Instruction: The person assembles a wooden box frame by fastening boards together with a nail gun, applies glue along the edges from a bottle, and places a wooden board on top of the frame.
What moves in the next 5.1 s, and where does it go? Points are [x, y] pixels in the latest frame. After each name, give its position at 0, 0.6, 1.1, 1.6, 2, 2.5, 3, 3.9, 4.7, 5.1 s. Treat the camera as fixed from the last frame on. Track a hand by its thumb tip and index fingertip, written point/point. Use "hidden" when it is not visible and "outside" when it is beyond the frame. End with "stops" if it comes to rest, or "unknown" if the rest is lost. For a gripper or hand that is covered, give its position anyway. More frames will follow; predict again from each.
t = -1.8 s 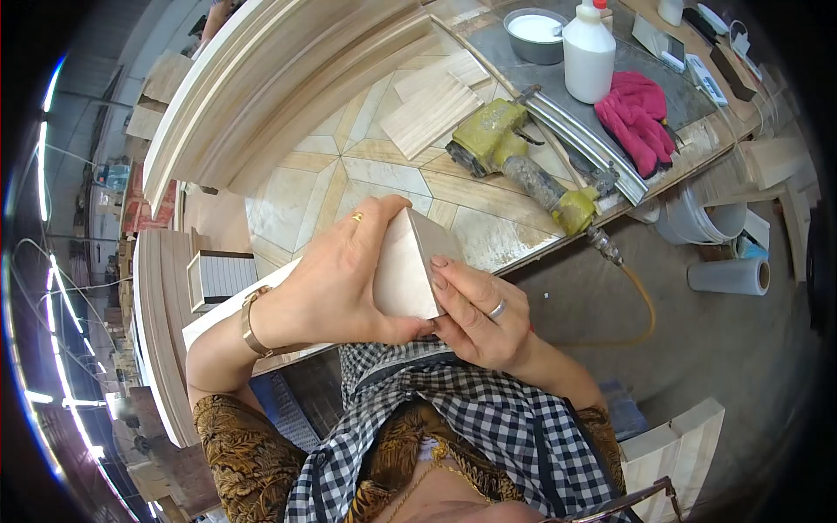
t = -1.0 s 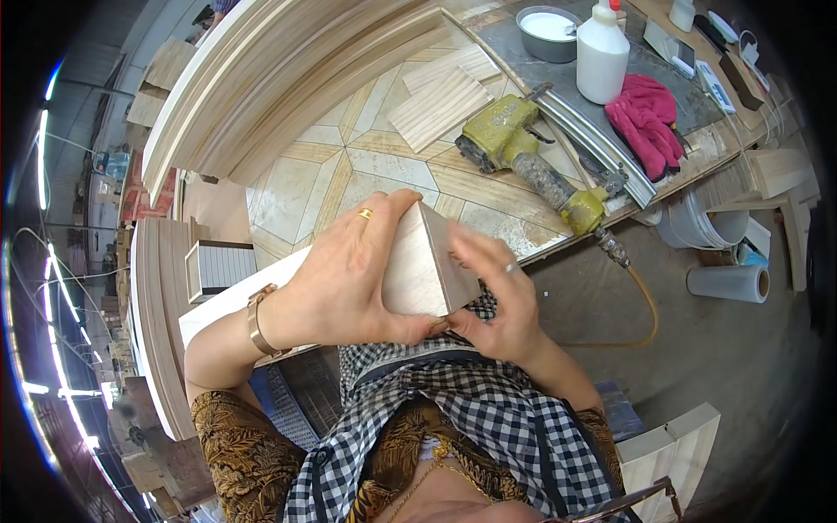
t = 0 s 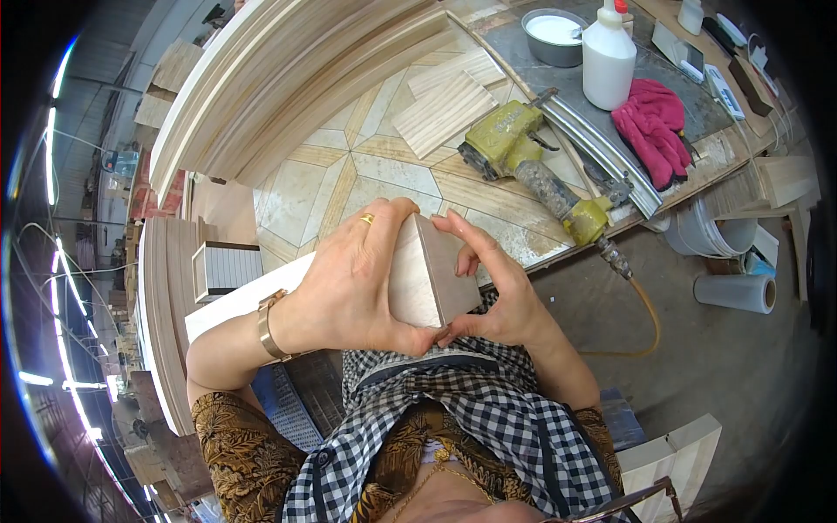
long wooden box frame: [340, 286] [335, 288] [325, 297] [315, 296] [312, 295] [310, 299] [323, 288] [314, 294] [293, 310] [269, 317]
yellow-green pneumatic nail gun: [528, 162] [528, 162] [528, 162] [528, 162] [528, 162] [528, 162] [528, 162] [528, 162] [525, 160] [517, 136]
left hand: [429, 328]/[416, 213] [433, 330]/[414, 212] [408, 350]/[394, 214] [405, 338]/[393, 215] [406, 339]/[392, 215] [408, 342]/[390, 216] [415, 341]/[409, 219] [411, 348]/[401, 221] [405, 348]/[390, 237] [382, 333]/[378, 261]
right hand: [445, 349]/[455, 213] [446, 349]/[453, 215] [433, 357]/[426, 220] [466, 400]/[458, 327] [526, 252]/[545, 264] [446, 359]/[432, 209] [434, 356]/[425, 233] [426, 354]/[418, 237] [533, 179]/[535, 129] [533, 172]/[551, 99]

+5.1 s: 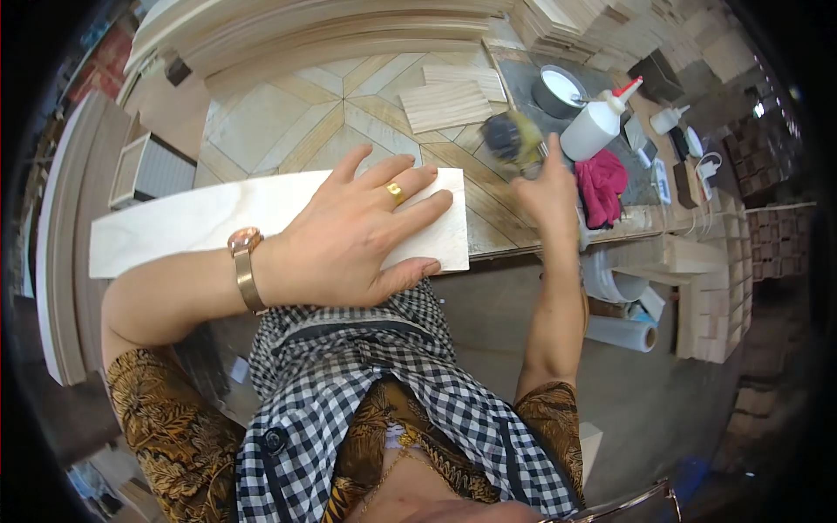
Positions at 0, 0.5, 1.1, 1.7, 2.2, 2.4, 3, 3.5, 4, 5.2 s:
long wooden box frame: [275, 222] [257, 226] [258, 223] [261, 221] [251, 220] [248, 219] [249, 218] [248, 219] [247, 218] [274, 242]
yellow-green pneumatic nail gun: [523, 150] [619, 267] [619, 276] [614, 260] [603, 230] [603, 221] [590, 198] [609, 185] [586, 170] [546, 149]
left hand: [420, 265]/[443, 197] [415, 264]/[436, 194] [418, 264]/[436, 194] [417, 262]/[434, 195] [417, 263]/[437, 195] [419, 265]/[437, 196] [419, 265]/[437, 196] [420, 267]/[428, 193] [422, 268]/[429, 192] [319, 296]/[316, 213]
right hand: [525, 180]/[557, 137] [632, 328]/[647, 244] [641, 292]/[676, 232] [643, 314]/[644, 252] [637, 311]/[630, 249] [634, 297]/[630, 241] [619, 267]/[612, 210] [630, 264]/[630, 182] [608, 252]/[598, 146] [545, 171]/[565, 135]

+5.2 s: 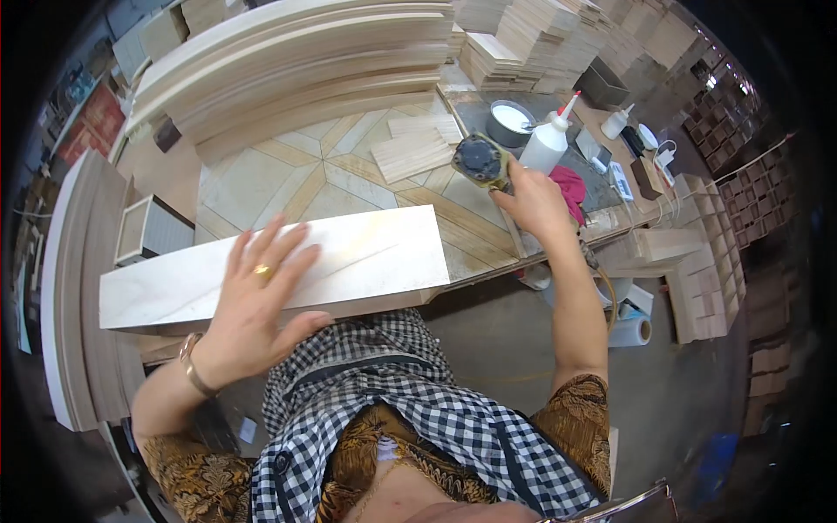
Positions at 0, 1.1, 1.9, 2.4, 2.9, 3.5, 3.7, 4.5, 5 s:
long wooden box frame: [281, 275] [242, 268] [219, 290] [326, 276] [378, 240] [357, 166] [374, 174] [443, 188] [448, 199]
yellow-green pneumatic nail gun: [500, 177] [522, 171] stops
small white box with dark trim: [154, 230] [154, 230] [154, 230] [154, 230] [154, 230] [168, 188] [160, 183] [167, 210] [167, 210]
left hand: [321, 318]/[313, 249] [132, 356]/[129, 341] [236, 470]/[234, 455] [370, 411]/[366, 398] [443, 369]/[443, 348] [176, 196]/[149, 173] [149, 199]/[134, 185] [203, 138]/[235, 94] [344, 248]/[330, 111]
right hand: [499, 194]/[511, 160] [481, 270]/[474, 250] [255, 146]/[264, 122] [401, 179]/[386, 171] [505, 330]/[469, 265] [474, 302]/[498, 249] [477, 281]/[501, 228] [540, 291]/[560, 205] [518, 310]/[550, 195]

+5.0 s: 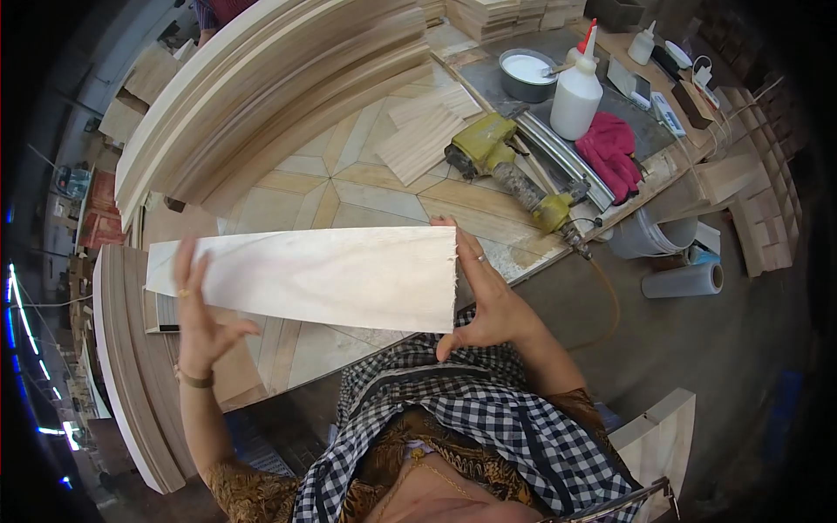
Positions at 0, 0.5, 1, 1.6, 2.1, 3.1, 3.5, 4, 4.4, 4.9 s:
long wooden box frame: [311, 277] [312, 264] [324, 257] [329, 257] [336, 258] stops
left hand: [263, 327]/[208, 250] [413, 338]/[430, 219] [411, 339]/[441, 201] [409, 355]/[432, 202] [407, 320]/[436, 214] stops
right hand: [433, 355]/[452, 219] [420, 325]/[444, 215] [422, 324]/[445, 217] [423, 324]/[443, 218] [421, 324]/[448, 214] [420, 328]/[447, 219] [419, 336]/[447, 219] [422, 338]/[446, 220] stops

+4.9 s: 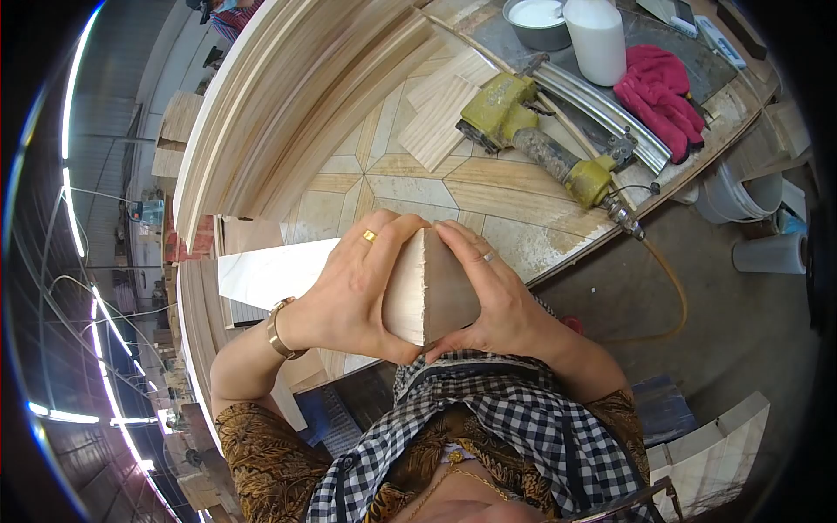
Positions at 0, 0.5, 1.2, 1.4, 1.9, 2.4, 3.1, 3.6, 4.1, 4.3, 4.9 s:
long wooden box frame: [324, 284] [327, 280] [308, 300] [309, 296] [301, 302] [284, 310] [279, 312] [283, 308] stops
yellow-green pneumatic nail gun: [526, 135] [526, 135] [526, 135] [526, 135] [526, 135] [513, 121] [635, 309] [423, 401] [399, 396] [390, 396] [377, 389]
left hand: [417, 338]/[425, 227] [418, 338]/[424, 225] [397, 365]/[384, 230] [390, 349]/[390, 313] [390, 340]/[389, 316] [376, 343]/[368, 322] [370, 349]/[358, 329] stops
right hand: [433, 360]/[443, 225] [440, 368]/[435, 232] [432, 359]/[407, 314] [427, 359]/[406, 313] [536, 184]/[556, 128] [527, 162]/[557, 98] [624, 431]/[652, 332] [451, 487]/[439, 414] [427, 479]/[412, 421] [419, 480]/[403, 418] [416, 481]/[387, 416]

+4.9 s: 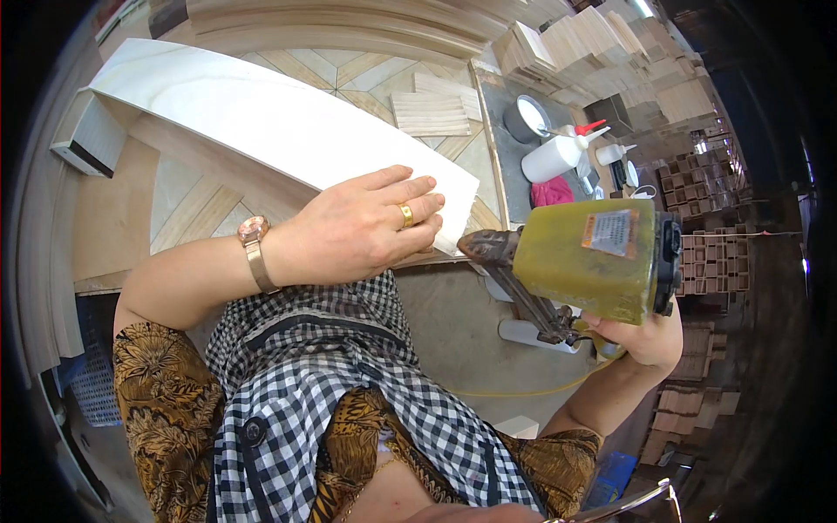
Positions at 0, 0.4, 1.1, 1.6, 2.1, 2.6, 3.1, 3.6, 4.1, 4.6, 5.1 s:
long wooden box frame: [275, 137] [279, 132] [281, 130] [280, 132] [279, 130] [287, 128] [285, 128] [286, 128] [291, 145] [316, 150] [342, 129]
yellow-green pneumatic nail gun: [579, 264] [577, 236] [572, 227] [571, 226] [579, 216] [588, 189] [583, 182] [577, 179] [577, 194] [512, 176] [496, 180]
left hand: [408, 244]/[432, 222] [411, 246]/[432, 223] [410, 247]/[432, 223] [411, 245]/[429, 221] [413, 242]/[431, 220] [412, 239]/[431, 222] [415, 244]/[432, 222] [413, 239]/[432, 221] [378, 249]/[416, 217] [303, 161]/[338, 144] [294, 115]/[353, 96]
right hand: [582, 326]/[591, 276] [583, 295]/[595, 250] [578, 284]/[589, 244] [583, 284]/[589, 244] [590, 278]/[595, 213] [595, 246]/[599, 201] [593, 240]/[592, 207] [586, 232]/[588, 204] [569, 212]/[574, 199] [503, 184]/[532, 163] [487, 188]/[516, 165]

